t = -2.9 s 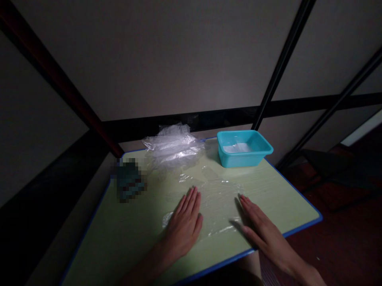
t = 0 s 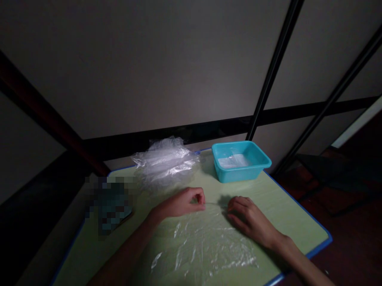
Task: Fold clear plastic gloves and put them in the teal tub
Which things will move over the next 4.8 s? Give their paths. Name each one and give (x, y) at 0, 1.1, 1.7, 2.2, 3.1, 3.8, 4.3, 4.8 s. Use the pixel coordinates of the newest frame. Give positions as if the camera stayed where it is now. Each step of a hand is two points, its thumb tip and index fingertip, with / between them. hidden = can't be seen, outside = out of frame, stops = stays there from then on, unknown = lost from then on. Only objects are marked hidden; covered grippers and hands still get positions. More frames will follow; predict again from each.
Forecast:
clear plastic glove: (206, 242) (212, 240) (212, 230) (213, 222) (214, 220) (218, 221) (211, 224) (201, 222)
left hand: (204, 207)/(202, 207) (214, 221)/(214, 199) (214, 220)/(213, 196) (211, 228)/(211, 201) (211, 229)/(211, 199) unknown
right hand: (232, 215)/(228, 215) (249, 225)/(247, 201) (236, 217)/(232, 202) (240, 204)/(236, 192) (238, 203)/(236, 188) (238, 208)/(237, 187) (207, 271)/(213, 266) (208, 219)/(206, 225)

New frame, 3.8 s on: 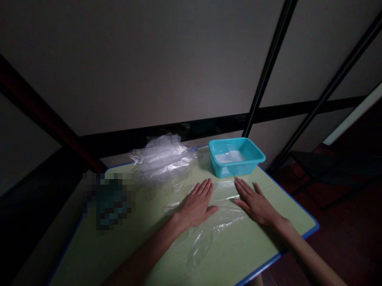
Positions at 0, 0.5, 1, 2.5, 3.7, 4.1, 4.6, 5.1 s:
clear plastic glove: (215, 213) (209, 213) (199, 211) (211, 215) (204, 224) (203, 223) (204, 225) (203, 211)
right hand: (234, 201)/(233, 182) (205, 258)/(210, 254) (206, 212)/(204, 217) (253, 270)/(231, 251) (242, 259)/(243, 262) (246, 262)/(244, 266) (243, 260)/(244, 266) (236, 222)/(232, 226)

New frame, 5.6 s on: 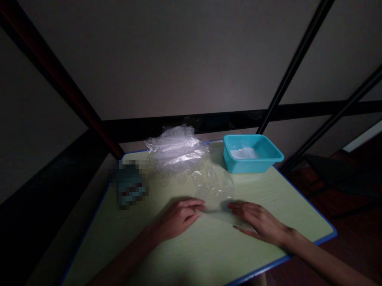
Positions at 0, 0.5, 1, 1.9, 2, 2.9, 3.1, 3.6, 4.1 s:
clear plastic glove: (215, 199) (213, 196) (213, 193) (213, 192) (214, 192) (215, 192) (216, 193) (221, 207) (218, 212)
left hand: (198, 215)/(207, 217) (201, 202)/(206, 204) (201, 189)/(200, 192) (194, 202)/(197, 181) (203, 209)/(206, 186) (201, 213)/(206, 196) (196, 201)/(200, 200) (208, 175)/(207, 178) (206, 186)/(211, 186)
right hand: (240, 228)/(230, 216) (231, 202)/(227, 205) (226, 190)/(227, 188) (233, 205)/(229, 189) (225, 216)/(222, 190) (236, 208)/(233, 210) (239, 203)/(236, 206) (245, 202)/(248, 199) (245, 222)/(237, 214)

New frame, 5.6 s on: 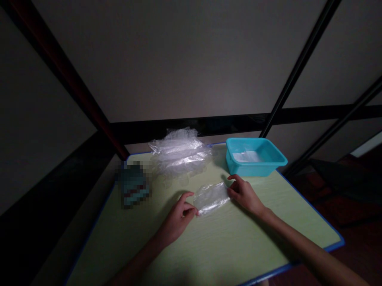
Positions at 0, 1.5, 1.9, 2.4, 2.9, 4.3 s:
clear plastic glove: (212, 198) (212, 194) (219, 208) (220, 209) (216, 206) (214, 201)
left hand: (195, 209)/(195, 197) (204, 209)/(203, 186) (188, 190)/(192, 179) (212, 223)/(214, 199) (212, 232)/(217, 213) (219, 248)/(230, 216)
right hand: (230, 189)/(227, 181) (228, 193)/(222, 180) (241, 232)/(230, 219) (236, 226)/(238, 230) (233, 223)/(230, 223) (241, 232)/(232, 220)

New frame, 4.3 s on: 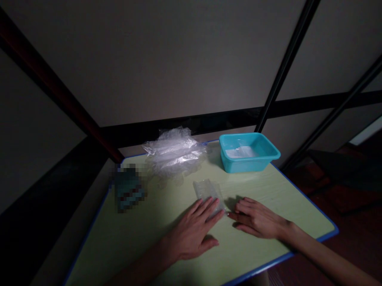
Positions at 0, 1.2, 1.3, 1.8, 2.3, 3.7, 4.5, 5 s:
clear plastic glove: (209, 199) (208, 196) (208, 196) (210, 197) (210, 200) (205, 189) (206, 191) (205, 193)
right hand: (237, 228)/(228, 216) (234, 223)/(228, 217) (234, 223)/(228, 217) (234, 215)/(238, 218) (227, 213)/(230, 216) (213, 190)/(210, 178) (206, 212)/(202, 184) (208, 212)/(203, 184)

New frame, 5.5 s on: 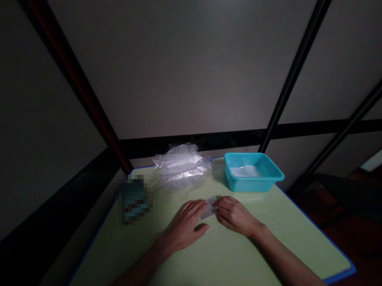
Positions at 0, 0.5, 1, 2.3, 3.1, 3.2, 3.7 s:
clear plastic glove: (210, 207) (216, 210) (243, 182) (238, 171) (240, 166) stops
left hand: (204, 226)/(210, 206) (210, 211)/(206, 216) (218, 180)/(217, 184) (231, 172)/(228, 175) (191, 172)/(193, 166) (190, 171)/(192, 168) (185, 160)/(184, 159)
right hand: (219, 216)/(217, 219) (220, 202)/(224, 194) (244, 185)/(250, 187) (243, 179)/(231, 175) (244, 175)/(236, 175) (240, 186)/(231, 188) (221, 201)/(213, 202)

